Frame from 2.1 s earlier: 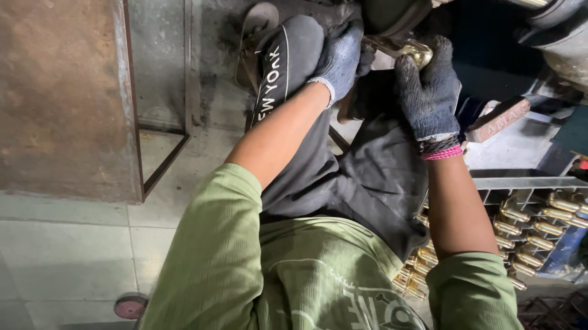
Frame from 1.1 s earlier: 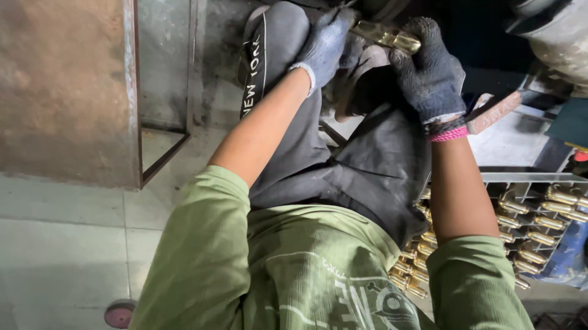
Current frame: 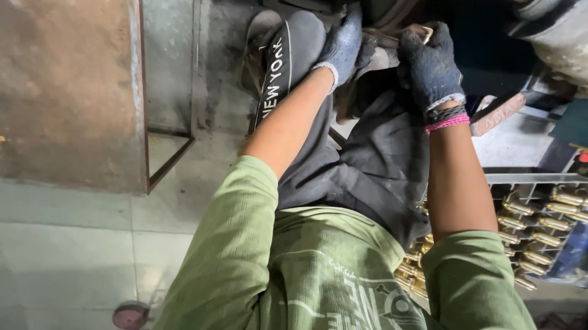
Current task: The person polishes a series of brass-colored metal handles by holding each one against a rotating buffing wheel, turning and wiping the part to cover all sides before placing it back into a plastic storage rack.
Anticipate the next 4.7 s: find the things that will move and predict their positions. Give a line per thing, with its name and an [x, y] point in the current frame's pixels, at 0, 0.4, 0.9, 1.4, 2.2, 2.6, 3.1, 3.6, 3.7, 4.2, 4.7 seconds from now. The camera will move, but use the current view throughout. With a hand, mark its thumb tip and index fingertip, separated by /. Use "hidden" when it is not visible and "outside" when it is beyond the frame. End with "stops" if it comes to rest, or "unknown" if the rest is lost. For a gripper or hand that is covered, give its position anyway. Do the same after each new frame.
brass lever handle: [397, 37] [384, 39] [382, 39] [383, 38] [372, 40] [365, 41] [367, 47] [424, 201] [430, 211] [435, 214] [409, 144]
left hand: [356, 8]/[364, 29] [351, 18]/[355, 24] [350, 8]/[355, 14] [350, 11]/[352, 21] outside/[353, 6] outside/[346, 20] [356, 1]/[346, 23] [439, 269]/[435, 235] [445, 281]/[440, 248] [449, 286]/[453, 252] [396, 184]/[397, 150]
right hand: [406, 37]/[423, 29] [388, 52]/[405, 32] [380, 46]/[397, 32] [384, 50]/[412, 21] [366, 51]/[371, 43] [358, 55]/[365, 49] [365, 73]/[364, 77] [393, 186]/[411, 145] [399, 195]/[412, 150] [411, 204]/[412, 155] [407, 150]/[435, 115]

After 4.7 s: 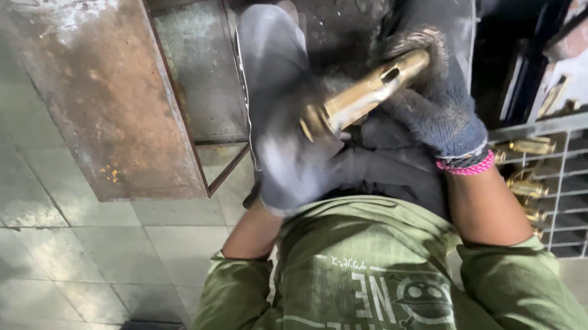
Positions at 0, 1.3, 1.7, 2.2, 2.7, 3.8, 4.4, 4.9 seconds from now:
brass lever handle: [367, 93] [356, 2] outside outside outside outside [363, 131] [440, 151]
left hand: [353, 143]/[331, 107] outside outside outside outside outside [363, 73]/[383, 64] [469, 84]/[478, 80]
right hand: [387, 99]/[404, 46] [365, 21]/outside outside outside outside outside [341, 181]/[360, 136] [401, 210]/[431, 159]

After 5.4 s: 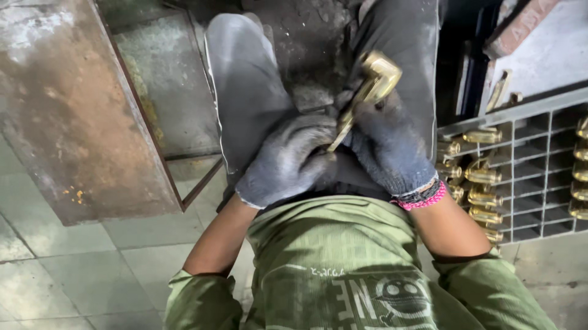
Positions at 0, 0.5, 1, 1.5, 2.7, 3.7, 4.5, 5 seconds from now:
brass lever handle: [365, 94] outside outside [311, 13] outside [320, 22] outside outside
left hand: [324, 151]/[325, 134] [279, 5]/[294, 9] outside/[298, 7] outside outside outside outside outside
right hand: [356, 115]/[353, 82] [299, 12]/outside [295, 24]/outside [305, 28]/[287, 6] [296, 19]/outside [345, 38]/[344, 35] outside [317, 0]/outside

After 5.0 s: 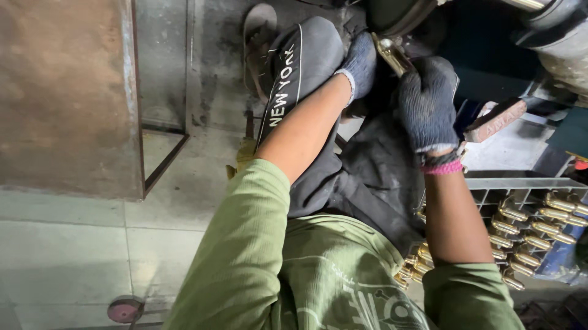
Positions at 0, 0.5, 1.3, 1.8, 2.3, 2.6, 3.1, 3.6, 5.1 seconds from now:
brass lever handle: [392, 55] [394, 56] [385, 55] [405, 56] [392, 54] [411, 86] [456, 162] [488, 199] [482, 195]
left hand: [371, 34]/[391, 40] [373, 36]/[385, 39] [364, 26]/[373, 36] [378, 20]/[381, 40] [366, 25]/[368, 44] [349, 27]/[354, 38] [443, 120]/[453, 111] [514, 178]/[520, 159] [489, 175]/[500, 155]
right hand: [412, 70]/[410, 62] [407, 71]/[397, 76] [416, 63]/[395, 69] [452, 60]/[420, 68] [418, 56]/[417, 68] [408, 40]/[412, 53] [442, 204]/[423, 206] [459, 244]/[438, 197] [478, 226]/[468, 212]

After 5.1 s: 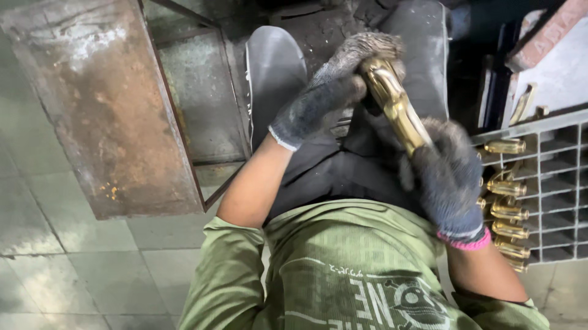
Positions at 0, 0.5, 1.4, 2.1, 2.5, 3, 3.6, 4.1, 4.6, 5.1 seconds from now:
brass lever handle: [395, 105] [309, 9] [319, 8] [318, 132] [365, 129] [431, 48] [433, 49] outside outside outside
left hand: [358, 80]/[384, 56] [347, 37]/[346, 27] [339, 29]/[342, 26] [356, 105]/[381, 70] [367, 104]/[415, 70] [328, 56]/[325, 38] [331, 44]/[337, 32] [412, 163]/[432, 136] [331, 77]/[334, 68] [329, 77]/[332, 68]
right hand: [422, 143]/[412, 133] [392, 23]/[390, 20] [380, 28]/[384, 21] [358, 173]/[362, 146] [379, 181]/[385, 156] [361, 51]/[356, 48] [358, 42]/[358, 41] [465, 142]/[465, 122] [537, 224]/[532, 218] [537, 221]/[537, 214]

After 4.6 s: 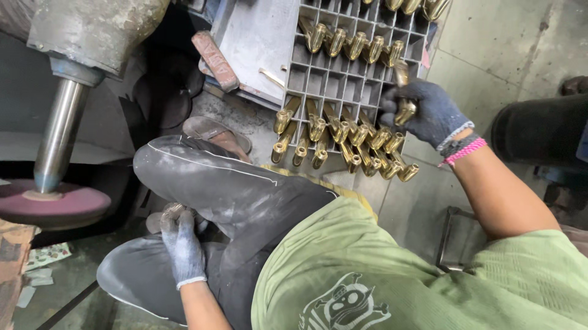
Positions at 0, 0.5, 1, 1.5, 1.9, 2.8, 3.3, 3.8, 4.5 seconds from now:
brass lever handle: [403, 92] [419, 59] [415, 58] [413, 60] [420, 52] [445, 62] stops
brass lever handle: [285, 116] [285, 116] [285, 116] [285, 116] [285, 116] [288, 125] [212, 233] [201, 247] [200, 246]
reddish polishing compound bar: [215, 61] [215, 61] [215, 61] [215, 61] [215, 61] [215, 61] [240, 46] [172, 168] [138, 102]
left hand: [190, 214]/[185, 208] [192, 213]/[187, 206] [195, 211]/[189, 204] [194, 206]/[192, 201] [193, 207]/[189, 200] [200, 230]/[192, 222] [187, 257]/[188, 247] [199, 260]/[190, 258] [196, 263]/[190, 259]
right hand: [399, 93]/[394, 91] [415, 70]/[410, 64] [408, 78]/[416, 42] [398, 66]/[415, 29] [413, 59]/[435, 44] [289, 136]/[279, 127] [233, 81]/[242, 64] [170, 178]/[153, 157] [140, 128]/[149, 92]

